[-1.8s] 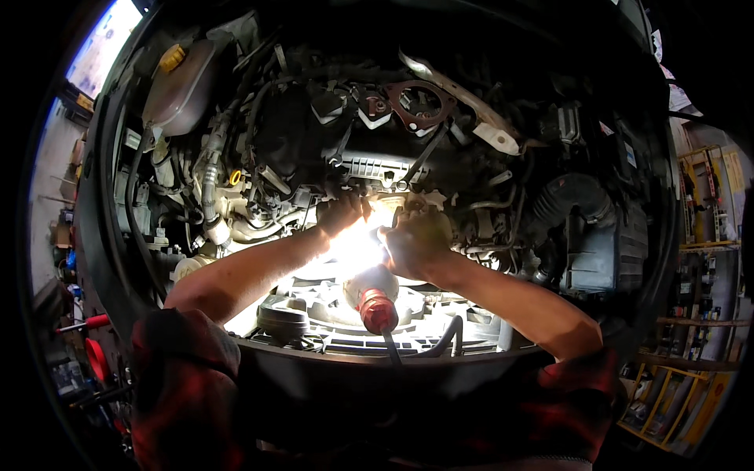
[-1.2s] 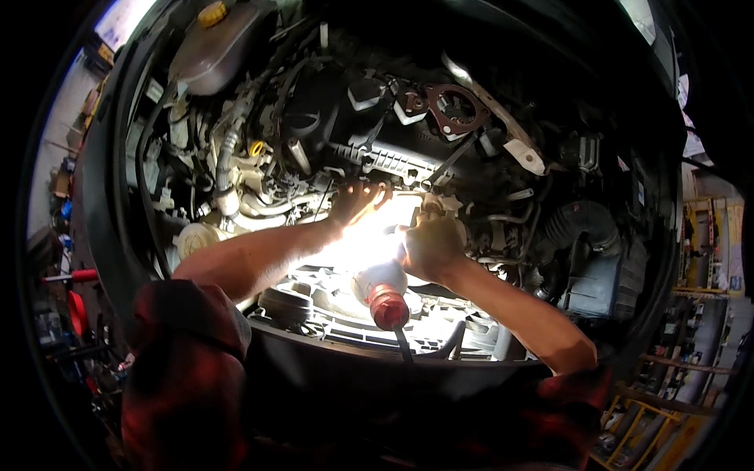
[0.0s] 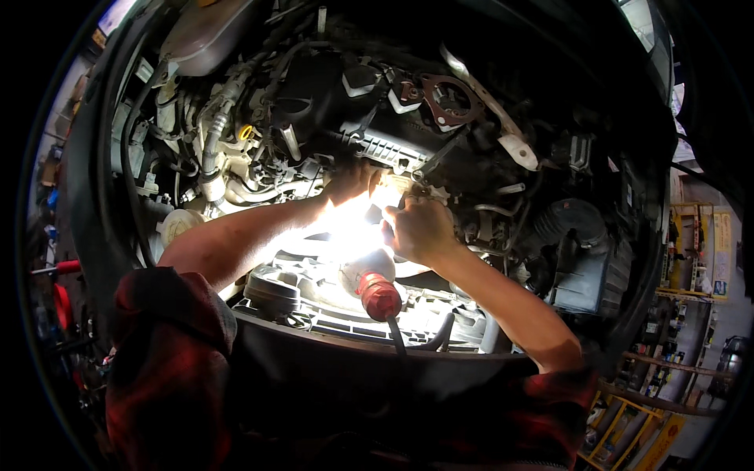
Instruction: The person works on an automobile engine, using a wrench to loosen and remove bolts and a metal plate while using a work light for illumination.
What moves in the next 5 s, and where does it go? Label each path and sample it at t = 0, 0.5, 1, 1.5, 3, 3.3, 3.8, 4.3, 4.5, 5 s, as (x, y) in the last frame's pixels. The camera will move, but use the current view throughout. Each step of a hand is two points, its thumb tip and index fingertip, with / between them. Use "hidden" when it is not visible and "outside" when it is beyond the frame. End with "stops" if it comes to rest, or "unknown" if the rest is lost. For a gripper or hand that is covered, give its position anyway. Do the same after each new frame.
left hand: (366, 194)/(380, 167) (362, 182)/(375, 171) (361, 188)/(386, 168) (351, 205)/(378, 164) (339, 170)/(360, 154) (339, 164)/(356, 153) (330, 196)/(352, 155) (340, 190)/(363, 160) (335, 188)/(356, 158) (347, 215)/(366, 167)
right hand: (386, 227)/(392, 217) (504, 225)/(509, 216) (529, 230)/(530, 233) (510, 218)/(508, 234) (533, 224)/(527, 219) (531, 226)/(523, 218) (527, 226)/(521, 217) (455, 236)/(451, 230) (376, 206)/(377, 201) (357, 225)/(362, 223)

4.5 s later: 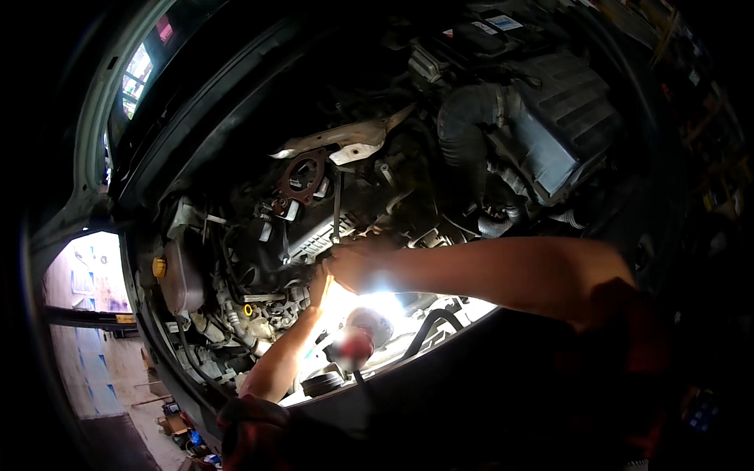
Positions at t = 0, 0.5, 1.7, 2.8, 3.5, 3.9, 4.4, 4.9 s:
work light with red socket: (365, 326) (365, 326) (365, 326) (365, 326) (365, 326) (365, 326) (367, 323) (319, 300)
left hand: (344, 278)/(333, 249) (362, 289)/(340, 251) (358, 282)/(352, 257) (344, 259)/(359, 266) (352, 269)/(374, 270) (355, 269)/(371, 270) (371, 290)/(375, 287) (372, 284)/(372, 279)
right hand: (346, 277)/(346, 273) (363, 294)/(365, 289) (345, 299)/(366, 291) (359, 292)/(371, 288) (356, 293)/(375, 289) (357, 292)/(369, 286) (363, 316)/(357, 316) (361, 329)/(331, 319)

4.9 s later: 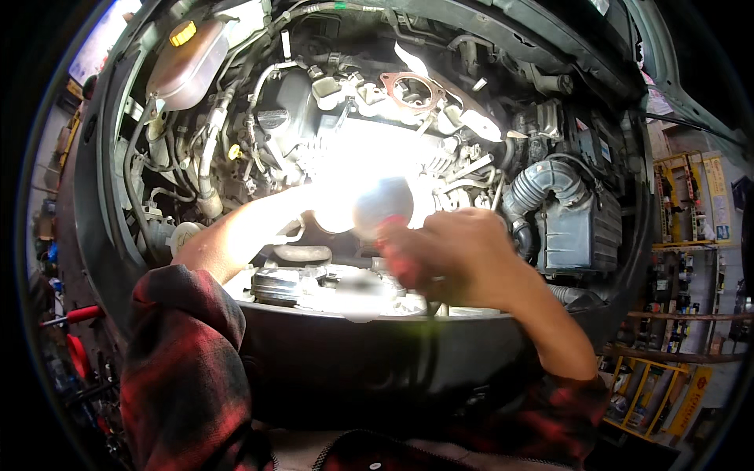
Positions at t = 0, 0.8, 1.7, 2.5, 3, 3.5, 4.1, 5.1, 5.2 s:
work light with red socket: (384, 212) (521, 253) stops
left hand: (348, 219)/(346, 214) (347, 215)/(353, 194) (365, 207)/(367, 200) (366, 213)/(370, 208) (362, 211)/(362, 195) (364, 216)/(360, 208) (344, 230)/(340, 223) (287, 311)/(288, 296) (284, 311)/(284, 300)
right hand: (413, 267)/(399, 241) (545, 305)/(535, 259) (369, 209)/(378, 193) (382, 217)/(394, 201) (373, 214)/(388, 200) (371, 224)/(387, 198) (337, 199)/(342, 186) (523, 155)/(520, 148) (517, 148)/(516, 145)

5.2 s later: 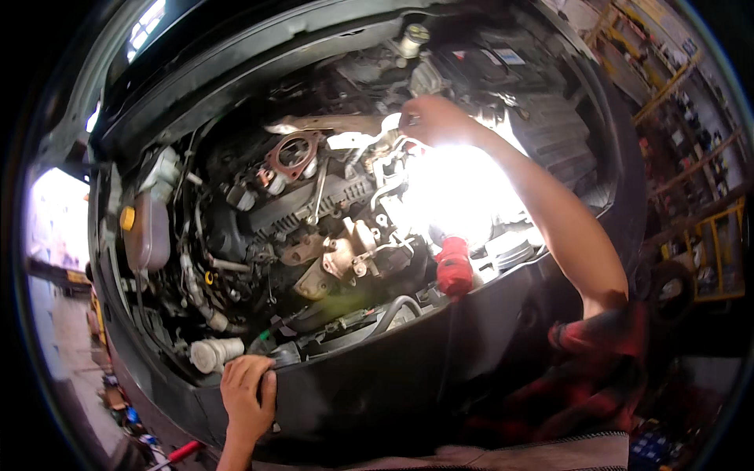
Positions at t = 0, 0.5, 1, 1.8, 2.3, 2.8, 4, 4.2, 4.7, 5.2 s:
right hand: (402, 130)/(404, 126) (395, 146)/(394, 143) (388, 142)/(387, 140) (404, 157)/(401, 158) (408, 163)/(406, 161) (406, 155)/(410, 155) (386, 148)/(384, 148) (399, 147)/(405, 150) (400, 165)/(394, 163) (391, 146)/(388, 149)

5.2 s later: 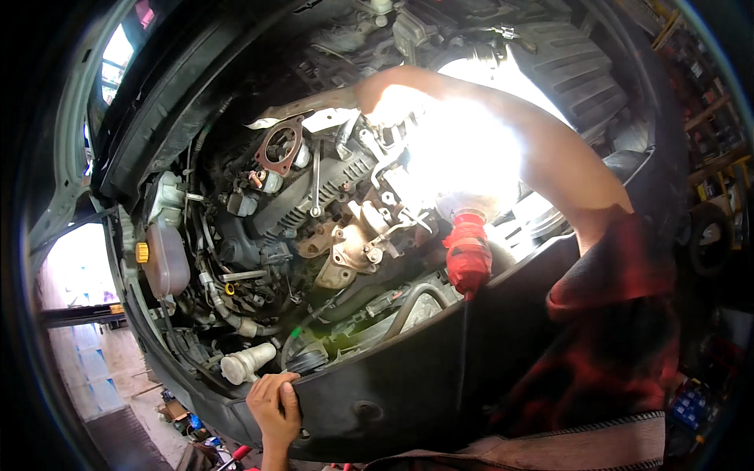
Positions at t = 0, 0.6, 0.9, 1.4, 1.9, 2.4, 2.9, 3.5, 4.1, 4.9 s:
right hand: (378, 117)/(377, 120) (384, 124)/(384, 118) (377, 114)/(377, 108) (383, 123)/(382, 114) (383, 137)/(386, 136) (385, 140)/(385, 139) (391, 132)/(392, 132) (383, 117)/(377, 122) (405, 141)/(400, 140) (382, 115)/(387, 116)

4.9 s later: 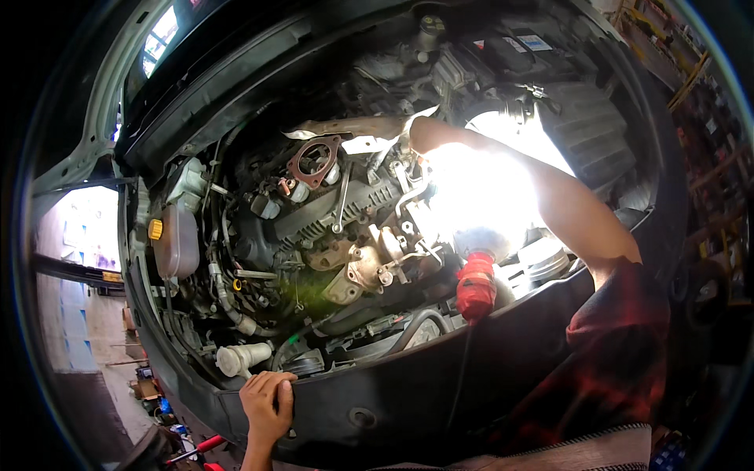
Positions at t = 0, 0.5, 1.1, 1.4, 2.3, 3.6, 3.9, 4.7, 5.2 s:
left hand: (287, 382)/(290, 382) (287, 380)/(291, 380) (286, 381)/(290, 381) (286, 379)/(291, 380) (363, 244)/(362, 258) stops
right hand: (414, 148)/(417, 150) (412, 151)/(412, 151) (420, 173)/(423, 174) (414, 152)/(416, 153) (414, 162)/(416, 166) (416, 166)/(414, 164) (414, 153)/(415, 153) (422, 148)/(425, 150) (422, 178)/(423, 179)

